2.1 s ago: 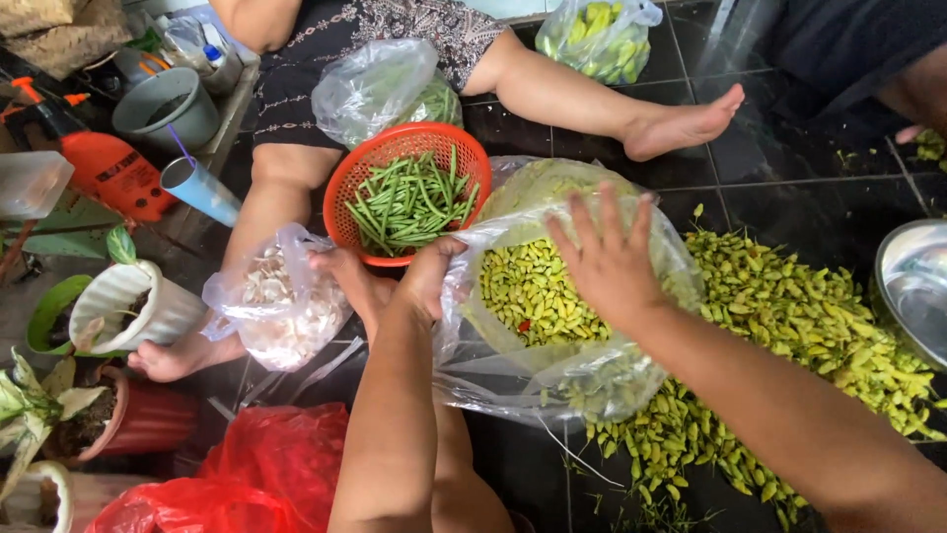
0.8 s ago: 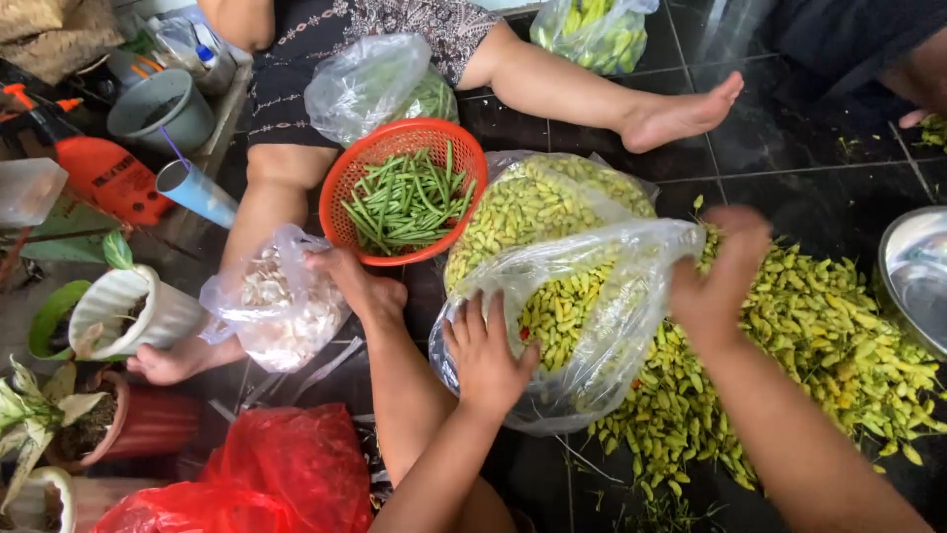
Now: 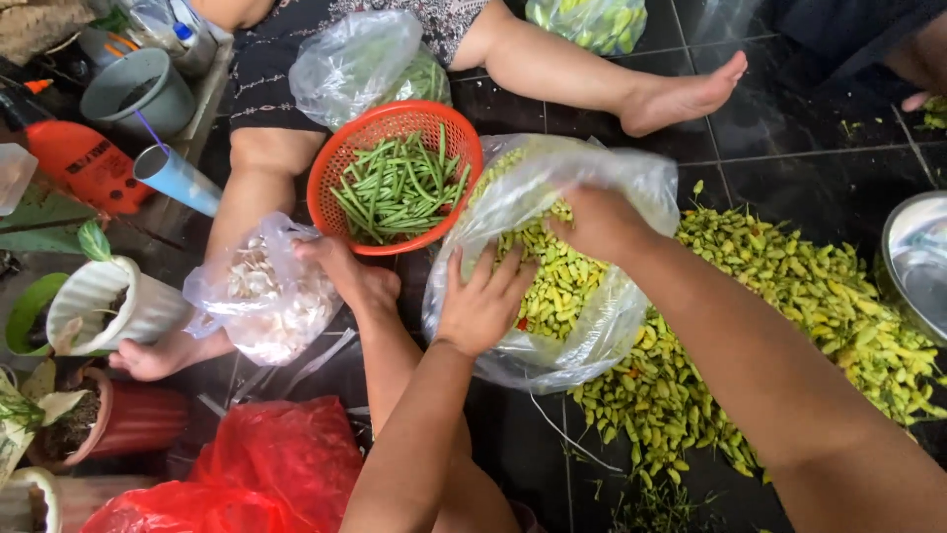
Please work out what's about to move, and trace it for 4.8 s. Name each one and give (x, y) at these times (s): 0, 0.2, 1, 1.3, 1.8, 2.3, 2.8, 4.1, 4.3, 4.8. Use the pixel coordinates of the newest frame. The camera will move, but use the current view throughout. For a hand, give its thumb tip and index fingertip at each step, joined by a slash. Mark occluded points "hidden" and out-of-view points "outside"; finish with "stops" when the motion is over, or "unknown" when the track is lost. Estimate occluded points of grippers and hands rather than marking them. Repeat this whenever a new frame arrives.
clear plastic bag of green chilies: (547, 266) (551, 260) (558, 290) stops
left hand: (303, 221)/(362, 201) (299, 234)/(299, 228) outside outside outside outside outside outside outside outside
right hand: (541, 222)/(565, 206) (556, 254)/(556, 238) (804, 500)/(805, 493) (761, 524)/(763, 514) outside outside outside outside outside outside

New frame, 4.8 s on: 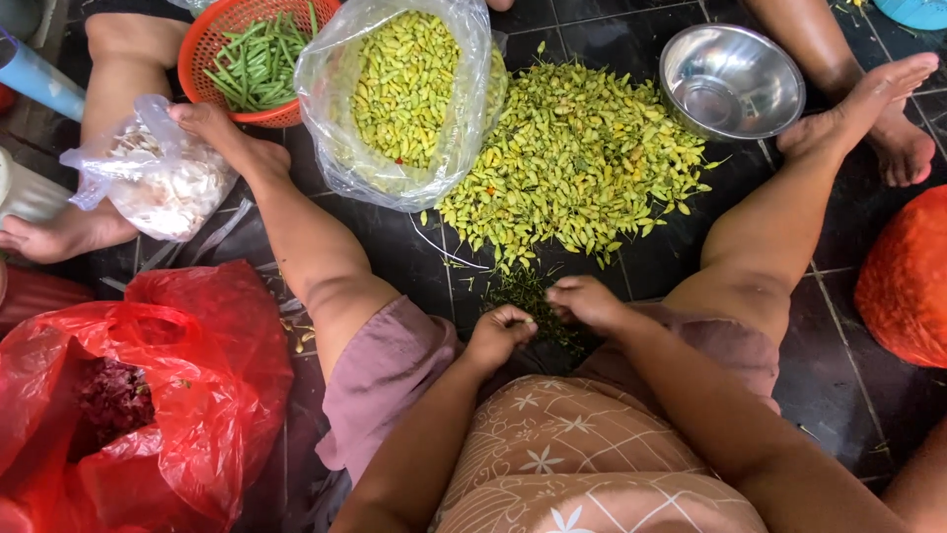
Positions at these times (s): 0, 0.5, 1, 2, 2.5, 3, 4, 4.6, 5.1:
left hand: (532, 323)/(531, 319) (530, 319)/(521, 315) (521, 314)/(522, 313) (515, 311)/(518, 313) (514, 306)/(513, 313) (510, 307)/(510, 312) (502, 293)/(513, 315) (535, 319)/(528, 317) (540, 338)/(534, 329)
right hand: (548, 293)/(551, 298) (557, 306)/(555, 296) (556, 276)/(559, 269) (578, 287)/(584, 285) (520, 324)/(522, 322) (594, 296)/(596, 293) (590, 282)/(598, 276) (531, 296)/(531, 307) (526, 300)/(526, 302)

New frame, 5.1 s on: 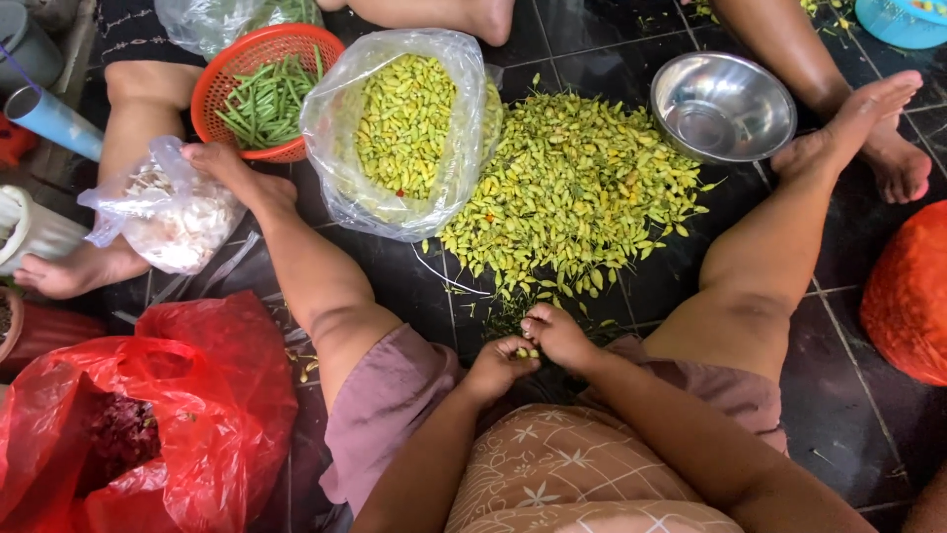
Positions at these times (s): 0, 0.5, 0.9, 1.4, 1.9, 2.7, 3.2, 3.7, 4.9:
handful of green chilies: (525, 352) (505, 354) (499, 350) (499, 359) (510, 347) (509, 347) (507, 346) (502, 360) (503, 350)
left hand: (538, 360)/(532, 351) (509, 329)/(509, 334) (508, 330)/(507, 335) (512, 336)/(505, 332) (527, 349)/(520, 345) (522, 343)/(516, 345) (525, 350)/(517, 344) (509, 330)/(512, 338) (522, 344)/(515, 342)
right hand: (523, 323)/(524, 324) (567, 312)/(580, 314) (514, 343)/(518, 342) (585, 324)/(586, 322) (522, 334)/(524, 338) (553, 317)/(561, 304) (525, 319)/(529, 323) (558, 308)/(565, 306) (519, 330)/(520, 337)

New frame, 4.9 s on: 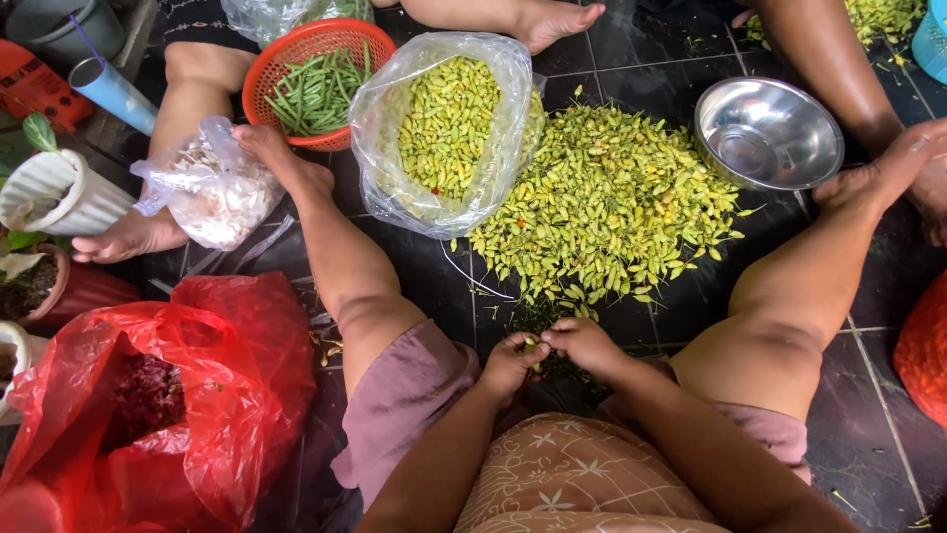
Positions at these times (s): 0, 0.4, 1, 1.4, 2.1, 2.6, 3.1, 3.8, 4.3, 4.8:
handful of green chilies: (530, 351) (527, 359) (532, 359) (531, 361) (521, 358) (521, 348) (472, 248) hidden hidden hidden
left hand: (549, 347)/(542, 344) (532, 334)/(536, 335) (546, 342)/(540, 339) (536, 331)/(537, 337) (526, 329)/(528, 332) (545, 344)/(539, 344) (450, 221)/(462, 225) (540, 323)/(530, 328) (517, 315)/(515, 322) (502, 323)/(498, 325)
right hand: (547, 333)/(548, 340) (585, 314)/(594, 311) (544, 330)/(546, 337) (542, 329)/(543, 334) (569, 314)/(575, 308) (543, 334)/(542, 342) (569, 333)/(567, 329) (557, 326)/(558, 321) (533, 323)/(538, 330) (530, 316)/(534, 312)

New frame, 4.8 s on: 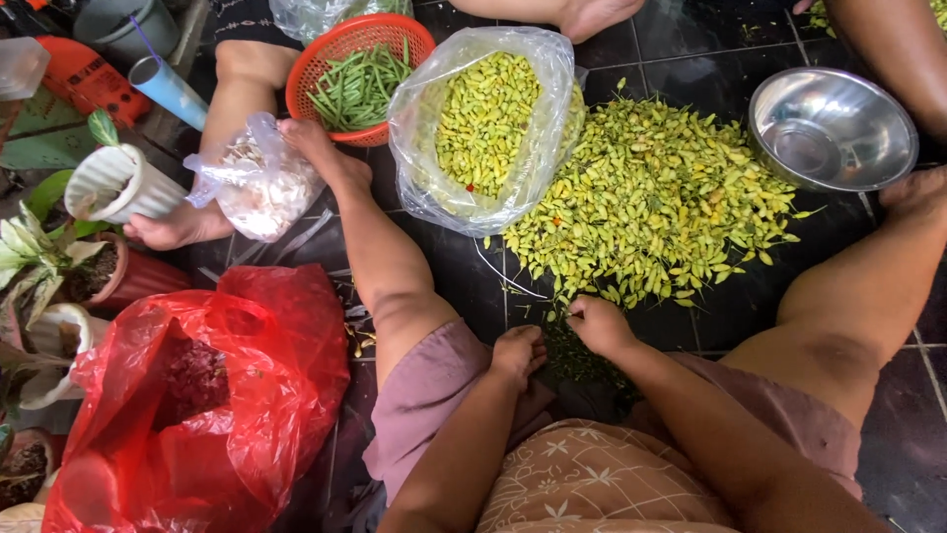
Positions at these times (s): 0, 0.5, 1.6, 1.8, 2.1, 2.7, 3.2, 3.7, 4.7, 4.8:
handful of green chilies: hidden hidden hidden (554, 348) (546, 335) (534, 329) (522, 352) (549, 340) stops
left hand: (538, 326)/(534, 327) (545, 339)/(544, 343) (543, 324)/(539, 330) (557, 326)/(552, 329) (537, 321)/(539, 327) (524, 309)/(528, 316) (523, 319)/(528, 330) (573, 335)/(560, 331) (580, 341)/(575, 335) (579, 339)/(575, 334)
right hand: (568, 320)/(572, 316) (550, 320)/(543, 314) (575, 317)/(574, 311) (564, 344)/(565, 342) (561, 340)/(566, 344) (571, 326)/(585, 339) (563, 310)/(559, 305) (566, 321)/(569, 317) (581, 324)/(580, 328) (585, 320)/(581, 325)

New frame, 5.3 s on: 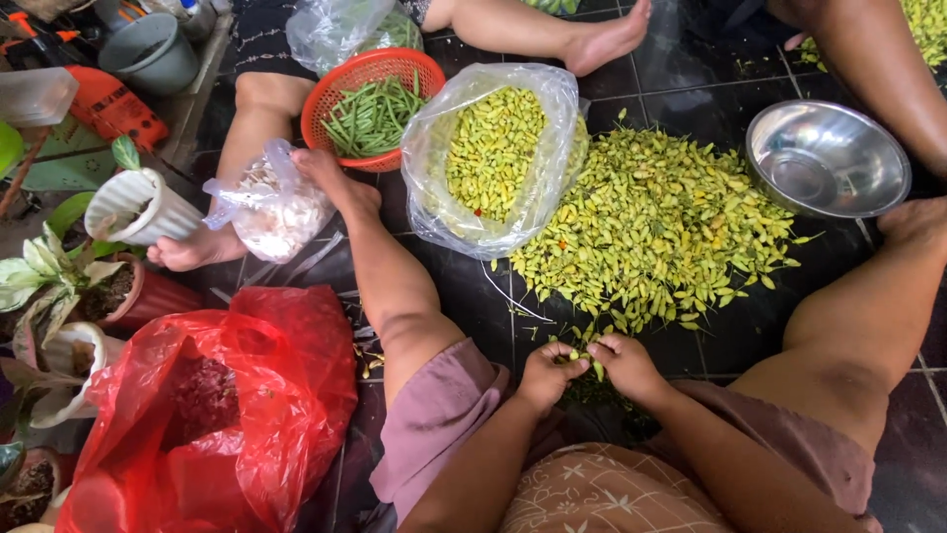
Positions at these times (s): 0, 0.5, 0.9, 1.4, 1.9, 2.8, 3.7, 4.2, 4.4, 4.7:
handful of green chilies: (571, 358) (567, 381) (573, 367) (524, 361) (548, 370) (536, 361) (540, 343) hidden hidden hidden
left hand: (587, 362)/(575, 358) (582, 359)/(585, 355) (598, 375)/(588, 366) (518, 328)/(526, 342) (553, 339)/(552, 347) (527, 331)/(539, 339) (531, 314)/(542, 315) (553, 281)/(545, 279) (585, 366)/(575, 364) (587, 379)/(586, 372)
right hand: (593, 346)/(594, 353) (595, 334)/(591, 338) (596, 347)/(592, 355) (577, 332)/(575, 334) (556, 337)/(553, 335) (570, 322)/(569, 323) (619, 333)/(622, 330) (610, 325)/(616, 323) (585, 353)/(591, 353) (599, 342)/(601, 347)

